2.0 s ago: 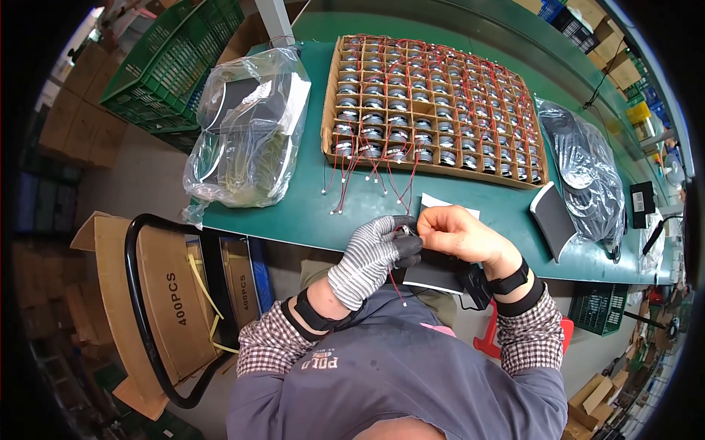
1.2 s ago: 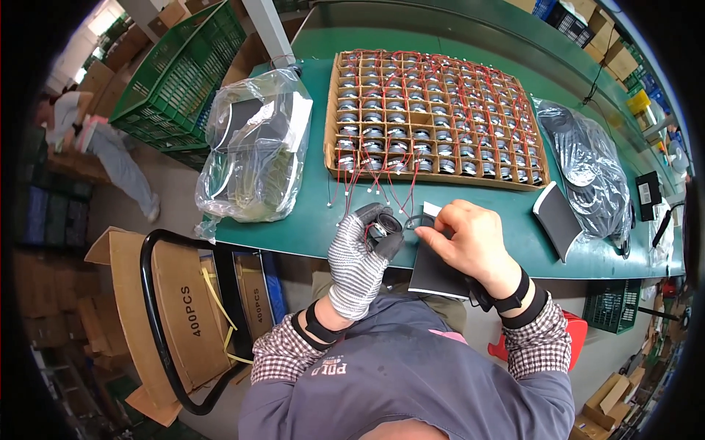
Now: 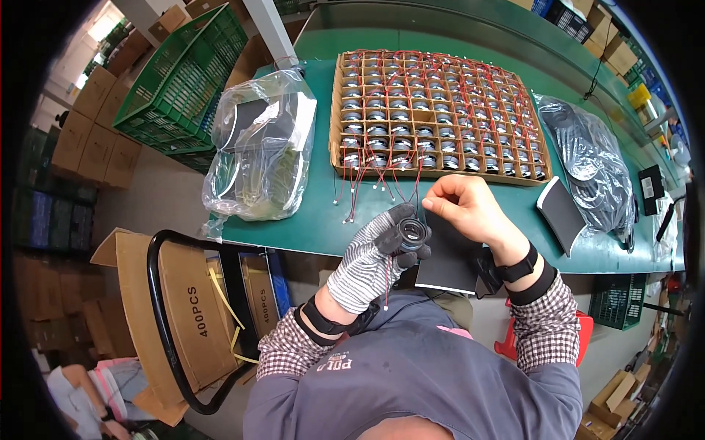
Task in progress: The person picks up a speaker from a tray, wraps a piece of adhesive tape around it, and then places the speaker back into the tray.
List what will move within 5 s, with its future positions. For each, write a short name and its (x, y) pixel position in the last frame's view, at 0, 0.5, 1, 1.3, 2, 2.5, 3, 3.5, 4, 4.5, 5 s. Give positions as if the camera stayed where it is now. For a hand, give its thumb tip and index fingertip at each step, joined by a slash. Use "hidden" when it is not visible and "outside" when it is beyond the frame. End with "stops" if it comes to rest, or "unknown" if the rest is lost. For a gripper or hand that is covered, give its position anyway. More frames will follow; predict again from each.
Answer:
small round speaker with red wires: (412, 232) (408, 240) (411, 242) (412, 238) (414, 235) (400, 146) (397, 123) (409, 119) (414, 119) (420, 118) (420, 118)
small round speaker with red wires: (401, 115) (401, 115) (401, 115) (401, 115) (401, 115) (401, 115) (401, 115) (418, 54) (469, 105) (453, 140) (418, 201)
black adhesive tape strip: (422, 213) (400, 224) (407, 227) (422, 227) hidden hidden hidden hidden hidden hidden hidden
left hand: (405, 234)/(410, 209) (400, 234)/(412, 218) (394, 234)/(419, 212) (413, 238)/(420, 208) (410, 216)/(414, 206) (414, 147)/(408, 139) (391, 109)/(390, 110) (425, 114)/(411, 115) (429, 121)/(414, 111) (459, 172)/(447, 146) (422, 210)/(420, 186)
right hand: (426, 204)/(432, 204) (400, 219)/(403, 217) (419, 230)/(405, 225) (422, 232)/(401, 224) (406, 220)/(393, 198) (437, 120)/(429, 114) (414, 110)/(408, 107) (440, 51)/(443, 52) (487, 92)/(491, 95) (465, 131)/(470, 130) (459, 210)/(462, 210)

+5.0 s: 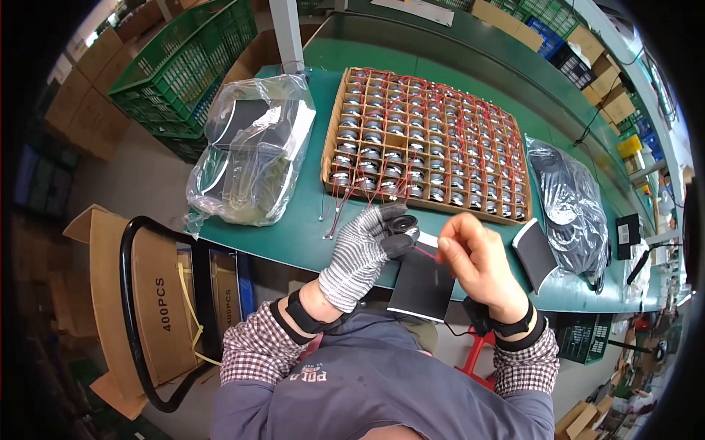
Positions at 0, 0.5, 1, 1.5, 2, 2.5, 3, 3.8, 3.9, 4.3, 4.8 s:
small round speaker with red wires: (404, 229) (396, 250) (410, 261) (408, 265) (405, 259) (413, 256) (405, 259) (401, 261) (401, 261) (394, 249) (387, 244)
black adhesive tape strip: hidden hidden hidden hidden (461, 237) (441, 265) (417, 261) (411, 258) (412, 258) (426, 264) (415, 250)
left hand: (407, 238)/(406, 213) (392, 255)/(400, 237) (409, 265)/(413, 254) (410, 268)/(414, 256) (410, 268)/(412, 251) (405, 247)/(415, 243) (396, 247)/(404, 249) (395, 249)/(399, 244) (400, 254)/(402, 246) (400, 257)/(395, 236) (394, 253)/(383, 227)
right hand: (442, 242)/(445, 243) (431, 261)/(433, 256) (417, 242)/(421, 236) (416, 242)/(420, 240) (489, 216)/(487, 220) (446, 252)/(449, 254) (419, 260)/(429, 265) (414, 263)/(423, 267) (413, 264)/(423, 268) (440, 248)/(449, 252) (433, 263)/(447, 265)

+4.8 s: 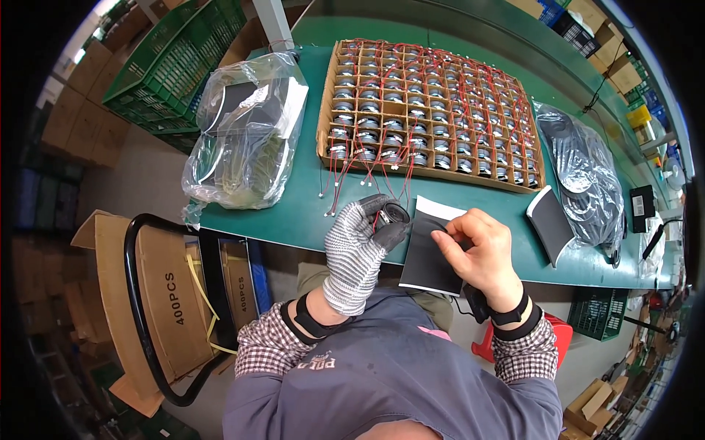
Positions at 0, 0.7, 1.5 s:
small round speaker with red wires: (391, 219) (400, 222) (379, 212)
left hand: (399, 228)/(386, 201) (384, 219)/(397, 202) (358, 209)/(372, 193)
right hand: (442, 237)/(457, 239) (450, 216)/(450, 219) (453, 236)/(454, 236)

